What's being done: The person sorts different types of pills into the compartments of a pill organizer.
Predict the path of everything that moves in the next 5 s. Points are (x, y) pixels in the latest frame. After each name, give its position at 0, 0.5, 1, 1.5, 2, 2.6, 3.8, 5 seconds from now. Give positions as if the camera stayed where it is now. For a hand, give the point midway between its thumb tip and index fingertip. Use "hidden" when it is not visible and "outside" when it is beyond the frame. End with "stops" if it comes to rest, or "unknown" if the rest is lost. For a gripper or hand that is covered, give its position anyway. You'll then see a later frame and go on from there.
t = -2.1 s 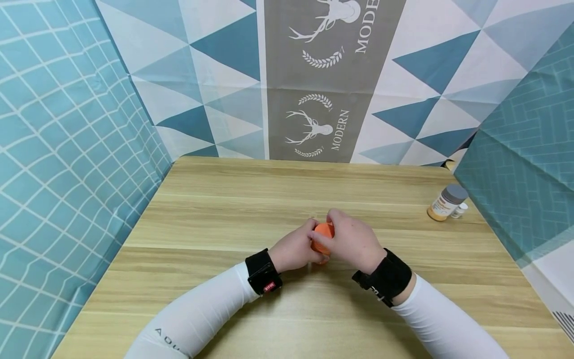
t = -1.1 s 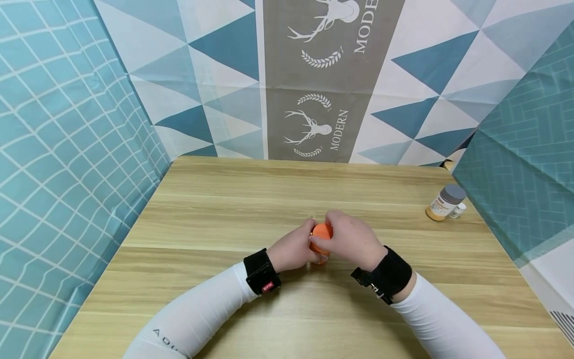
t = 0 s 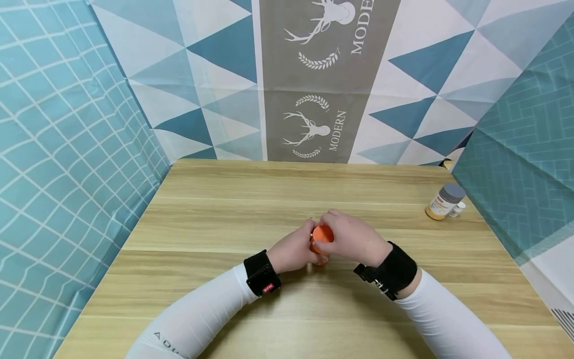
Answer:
orange pill bottle: (319, 252) (320, 252) (319, 253) (319, 251) (321, 250) (337, 245) (414, 204) (416, 202)
orange bottle cap: (323, 235) (323, 235) (323, 238) (324, 237) (324, 237) (346, 231) (424, 188) (426, 189)
left hand: (320, 249) (321, 249) (321, 247) (321, 248) (321, 248) (321, 245) (302, 242) (309, 226)
right hand: (315, 239) (316, 236) (312, 240) (311, 238) (310, 238) (331, 233) (417, 190) (312, 232)

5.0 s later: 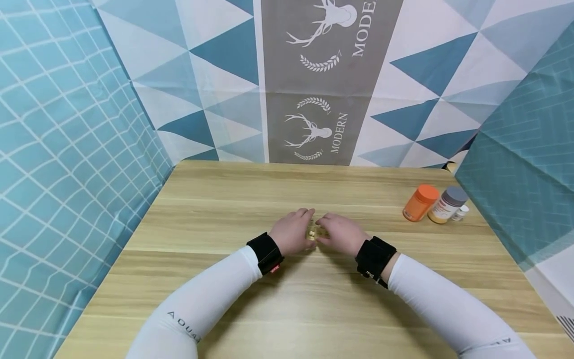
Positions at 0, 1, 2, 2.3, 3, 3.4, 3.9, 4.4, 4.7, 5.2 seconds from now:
left hand: (310, 228) (307, 236) (305, 237) (306, 237) (304, 238) (304, 237) (302, 236) (305, 238) (311, 242) (314, 245)
right hand: (312, 234) (314, 236) (313, 236) (314, 236) (313, 229) (312, 218) (314, 225) (319, 221) (358, 211) (468, 181)

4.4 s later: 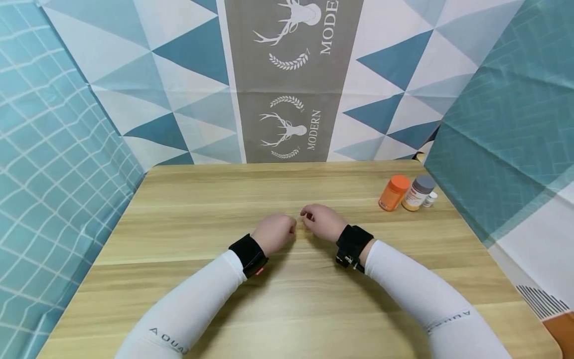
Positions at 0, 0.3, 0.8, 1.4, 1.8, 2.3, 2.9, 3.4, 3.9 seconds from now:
gray pill bottle with white label: (415, 196) (415, 196) (415, 196) (414, 200) (415, 201) (356, 218) (293, 231) (295, 229) (298, 232)
gray cap with orange inner rim: (424, 183) (424, 183) (424, 183) (422, 185) (427, 188) (365, 207) (299, 217) (301, 215) (304, 220)
left hand: (284, 236) (291, 239) (293, 242) (290, 251) (289, 254) (301, 241) (293, 225) (294, 228) (298, 231)
right hand: (298, 218) (335, 206) (434, 170) (416, 184) (421, 185) (356, 209) (288, 222) (290, 217) (293, 223)

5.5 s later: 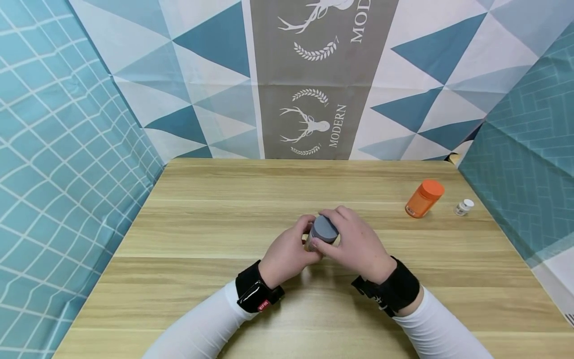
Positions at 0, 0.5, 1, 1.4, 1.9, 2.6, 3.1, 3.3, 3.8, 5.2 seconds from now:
gray pill bottle with white label: (317, 240) (318, 241) (317, 240) (317, 240) (317, 238) (307, 232) (298, 236) (298, 236) (293, 234) (305, 229)
gray cap with orange inner rim: (326, 228) (327, 229) (326, 230) (325, 229) (326, 227) (362, 217) (370, 230) stops
left hand: (317, 238) (317, 238) (319, 238) (316, 238) (316, 237) (305, 233) (297, 239) (295, 240) (291, 238) (303, 229)
right hand: (311, 230) (311, 226) (314, 230) (310, 229) (314, 226) (356, 220) (362, 232) (363, 234) (358, 229) (320, 237)

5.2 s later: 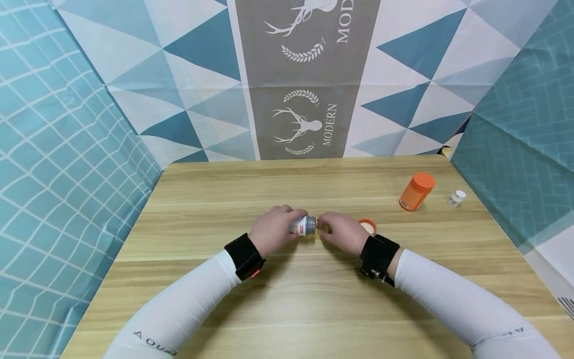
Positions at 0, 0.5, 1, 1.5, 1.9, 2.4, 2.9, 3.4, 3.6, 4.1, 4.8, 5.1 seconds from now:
gray pill bottle with white label: (300, 226) (303, 226) (304, 225) (304, 225) (306, 224) stops

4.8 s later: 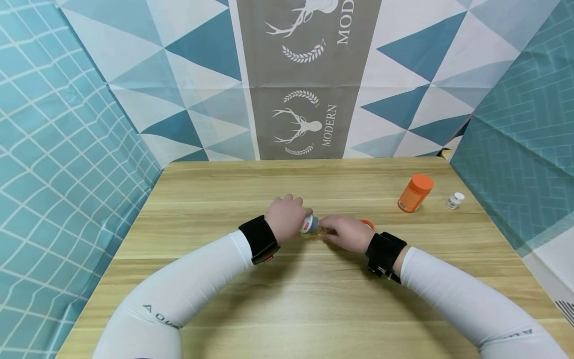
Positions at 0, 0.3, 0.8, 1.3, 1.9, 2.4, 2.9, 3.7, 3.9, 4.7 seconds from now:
gray pill bottle with white label: (308, 223) (308, 223) (307, 224) (308, 224) (308, 224) (306, 223) (308, 225) (302, 226) (303, 227) (311, 241)
left hand: (298, 226) (299, 226) (298, 223) (298, 224) (299, 223) (297, 222) (299, 224) (297, 226) (298, 227) (307, 243)
right hand: (314, 235) (317, 234) (318, 235) (318, 235) (319, 237) (317, 235) (315, 238) (314, 230) (324, 223) (352, 232)

